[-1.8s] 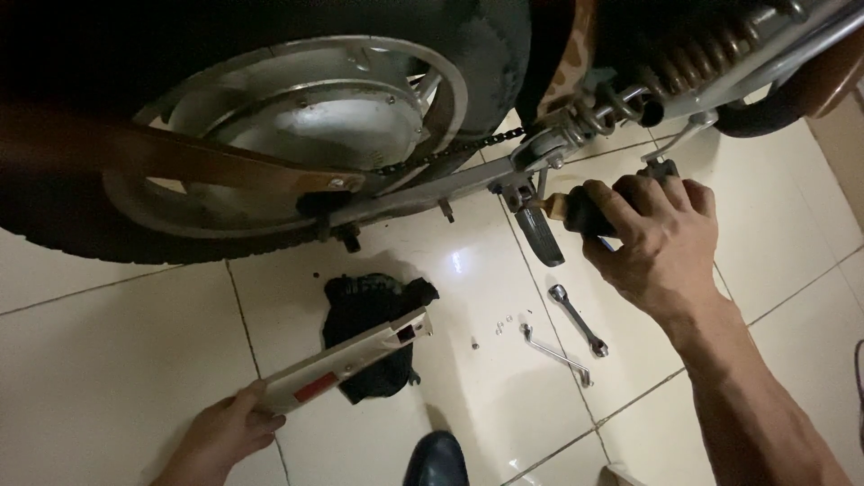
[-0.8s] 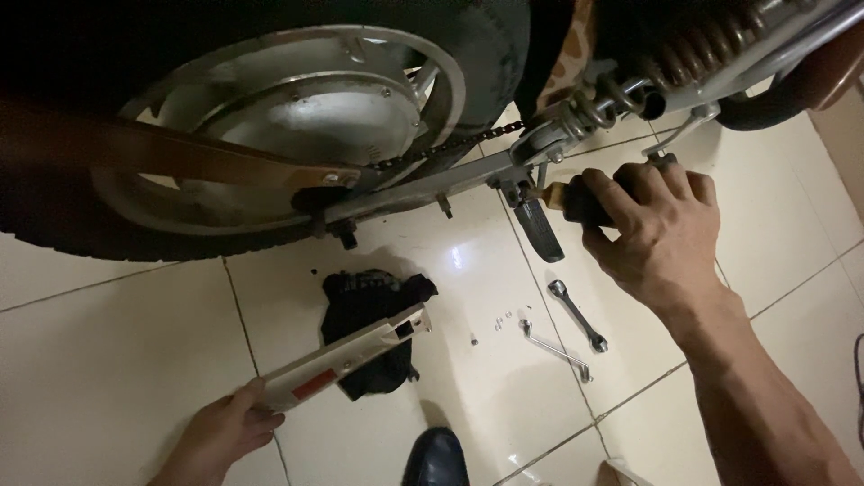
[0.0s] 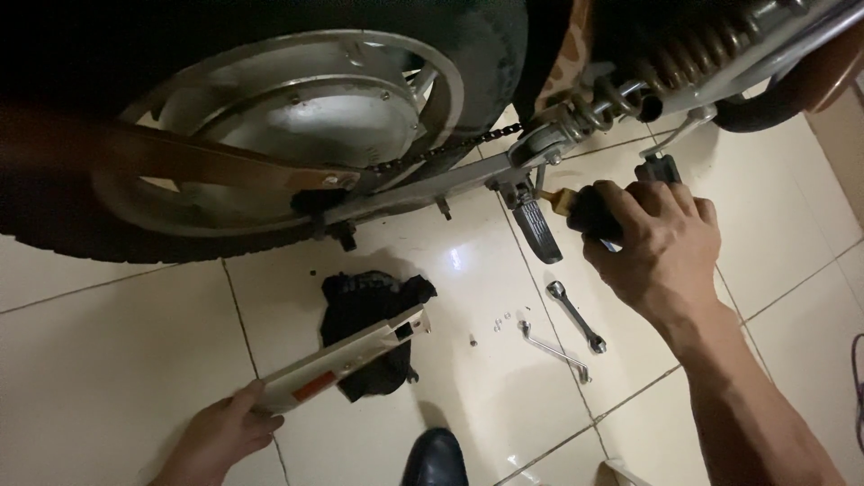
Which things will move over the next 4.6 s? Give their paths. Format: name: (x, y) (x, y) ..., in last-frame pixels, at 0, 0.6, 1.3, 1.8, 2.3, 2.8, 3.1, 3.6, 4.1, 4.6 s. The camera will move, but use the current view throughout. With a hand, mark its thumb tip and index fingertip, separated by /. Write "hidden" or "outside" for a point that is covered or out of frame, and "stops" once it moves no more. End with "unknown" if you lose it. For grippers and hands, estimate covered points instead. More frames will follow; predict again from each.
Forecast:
dark oil bottle with yellow nozzle: (591, 212) (589, 214) (583, 212) (578, 214) (584, 228) (583, 259) (593, 260) stops
ribbed folding footpeg: (537, 232) (537, 232) (537, 232) (537, 232) (537, 232) (537, 232) (540, 236) (550, 213) (550, 220) (550, 237)
left hand: (263, 382)/(264, 396) (260, 384)/(261, 395) (265, 384)/(267, 392) (258, 382)/(256, 395) (262, 388)/(260, 396) (276, 400)/(264, 390) (270, 394)/(267, 398) (275, 406)/(271, 391) stops
right hand: (595, 237)/(597, 191) (591, 236)/(594, 188) (591, 234)/(592, 189) (586, 236)/(591, 190) (581, 250)/(598, 216) (571, 265)/(600, 258) (566, 268)/(559, 280) (573, 207)/(562, 200) (567, 224)/(558, 218) (555, 248)/(556, 250)

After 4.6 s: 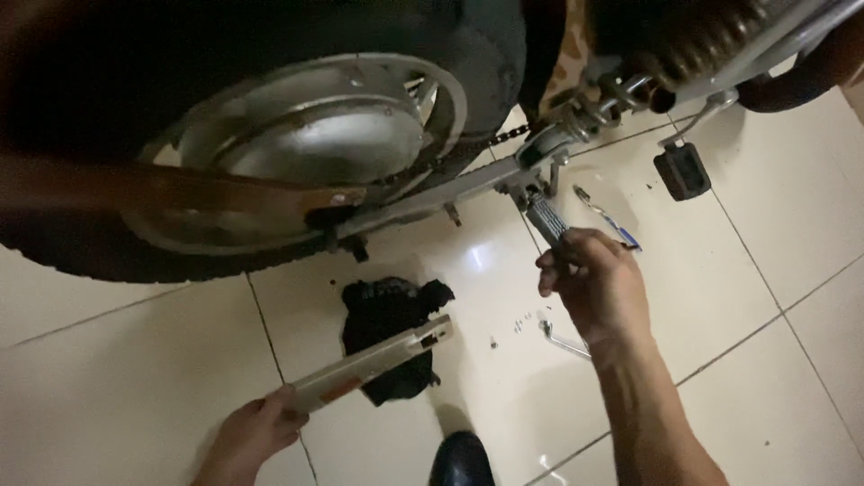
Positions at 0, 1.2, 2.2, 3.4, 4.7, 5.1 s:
long beige swingarm cover with red reflector: (365, 366) (362, 364) (367, 361) (461, 278) (435, 232) (441, 225)
left hand: (299, 407)/(295, 390) (287, 379)/(288, 397) (288, 373)/(298, 395) (388, 292)/(367, 312) (367, 261)/(365, 285) (359, 258)/(353, 282)
right hand: (561, 235)/(562, 237) (557, 244)/(553, 239) (557, 252)/(520, 265) (604, 227)/(584, 217) (552, 162)/(541, 171) (552, 161)/(543, 166)

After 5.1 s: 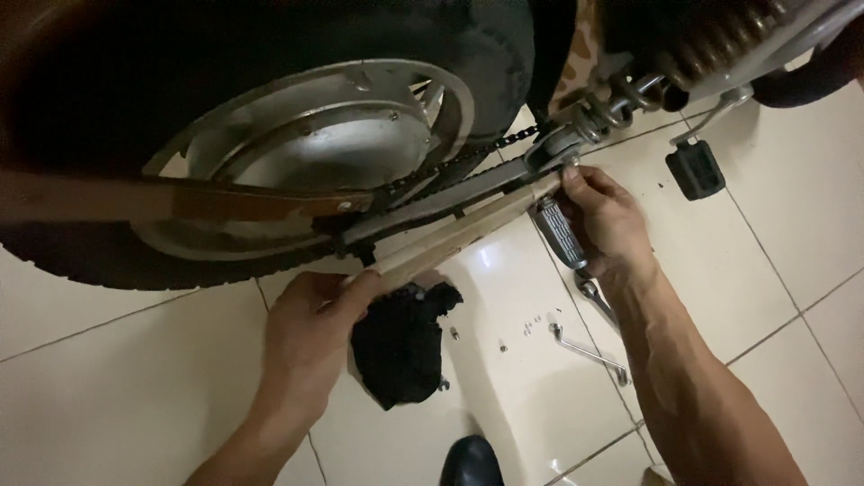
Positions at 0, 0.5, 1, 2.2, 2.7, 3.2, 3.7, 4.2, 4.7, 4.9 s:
long beige swingarm cover with red reflector: (452, 236) (441, 229) (445, 233) (438, 226) (442, 224) (442, 222) (464, 227) (464, 221) (459, 222) (453, 223)
left hand: (371, 270)/(364, 293) (366, 261)/(347, 282) (366, 269)/(346, 282) (360, 245)/(346, 252) (367, 244)/(342, 242) (369, 237)/(338, 237) (363, 253)/(385, 278) (372, 236)/(387, 245) (378, 238)/(390, 241) (371, 239)/(382, 234)
right hand: (565, 171)/(555, 175) (561, 169)/(554, 175) (556, 168)/(543, 174) (506, 188)/(498, 194) (511, 191)/(504, 201) (508, 192)/(500, 200) (511, 193)/(487, 202) (513, 198)/(494, 198) (638, 309)/(650, 294) (613, 198)/(616, 188)

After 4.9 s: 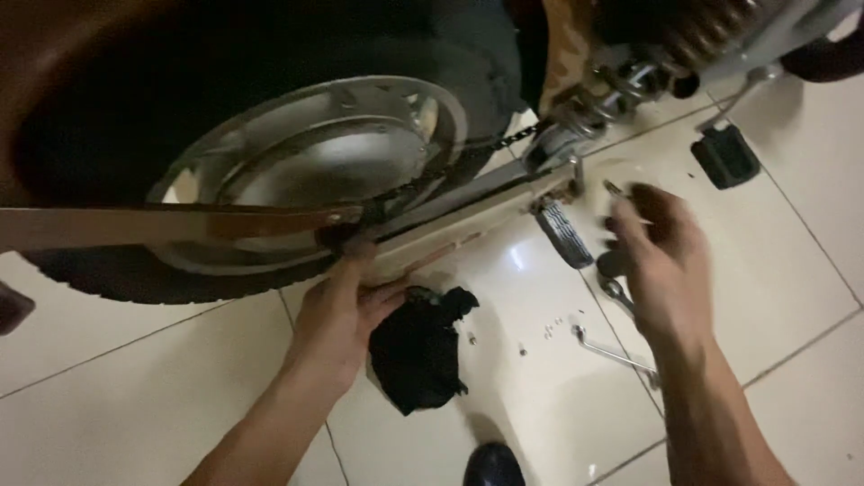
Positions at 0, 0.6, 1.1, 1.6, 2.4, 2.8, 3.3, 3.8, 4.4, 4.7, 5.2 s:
long beige swingarm cover with red reflector: (452, 231) (459, 241) (451, 231) (452, 238) (454, 237) (453, 237) (454, 234) (452, 239) (453, 231) (449, 229) (464, 245)
left hand: (368, 251)/(386, 244) (378, 268)/(393, 257) (370, 257)/(386, 248) (375, 261)/(380, 239) (379, 258)/(383, 234) (381, 258)/(367, 244) (375, 250)/(376, 234) (378, 253)/(365, 240) (377, 254)/(357, 232) (360, 247)/(356, 222) (382, 258)/(382, 249)
right hand: (617, 197)/(625, 186) (558, 166)/(554, 171) (557, 166)/(556, 173) (565, 172)/(567, 171) (567, 177)/(569, 174) (565, 177)/(564, 177) (560, 198)/(561, 181) (554, 200)/(560, 170) (552, 195)/(552, 173) (551, 193)/(556, 183) (568, 191)/(564, 184)

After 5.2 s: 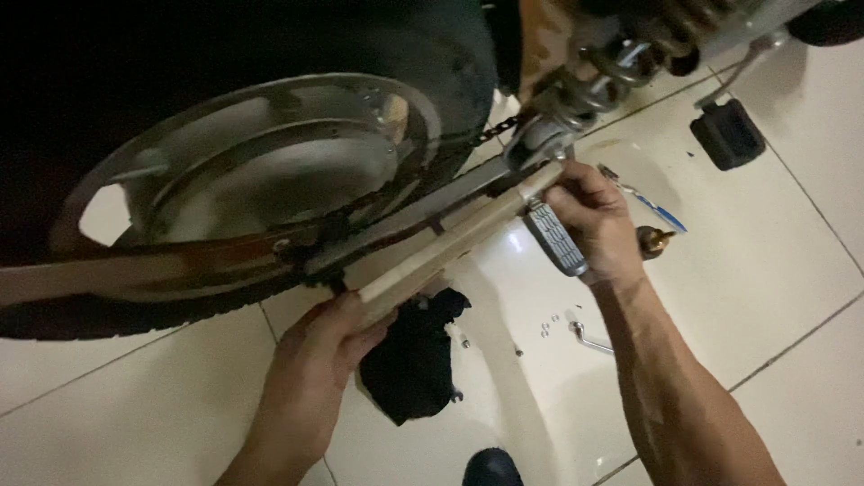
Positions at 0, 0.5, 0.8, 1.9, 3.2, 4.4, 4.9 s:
long beige swingarm cover with red reflector: (440, 252) (440, 244) (458, 264) (432, 255) (422, 243) stops
left hand: (342, 278)/(349, 262) (337, 282)/(347, 240) (381, 281)/(366, 261) (372, 253)/(360, 241) (334, 274)/(331, 251) (355, 271)/(316, 250) (357, 267)/(332, 244)
right hand: (554, 184)/(550, 176) (560, 170)/(559, 162) (572, 206)/(563, 195) (542, 186)/(545, 172) (545, 173)/(550, 167) (548, 169)/(546, 176) (572, 185)/(537, 187)

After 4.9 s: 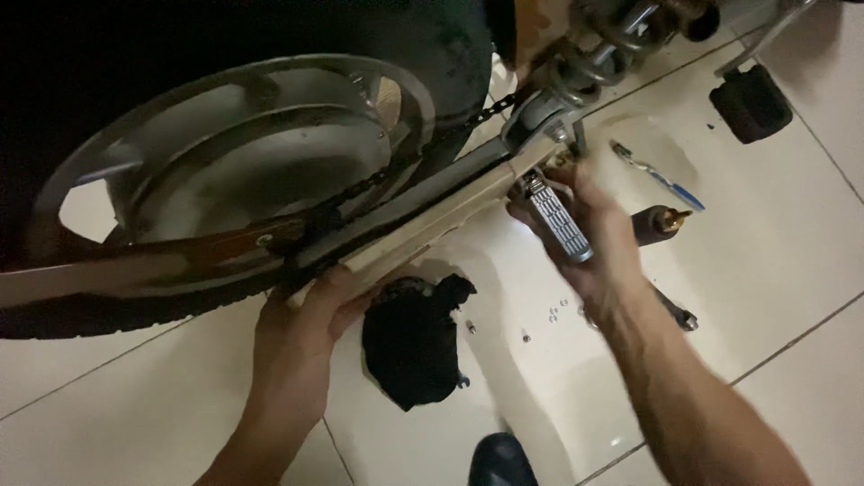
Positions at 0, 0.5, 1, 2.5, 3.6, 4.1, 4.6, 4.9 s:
small metal washer: hidden hidden hidden hidden hidden hidden (553, 321) (477, 309)
left hand: (350, 263)/(329, 237) (346, 261)/(345, 240) (339, 253)/(325, 229) (319, 269)/(332, 236) (411, 439)/(396, 399) (416, 445)/(397, 413) (418, 453)/(401, 423) (418, 456)/(405, 422)
right hand: (581, 168)/(545, 171) (457, 203)/(450, 214) (455, 196)/(449, 219) (436, 274)/(446, 270) (563, 325)/(566, 317) (555, 324)/(559, 322) (558, 325)/(558, 321) (486, 299)/(487, 291)

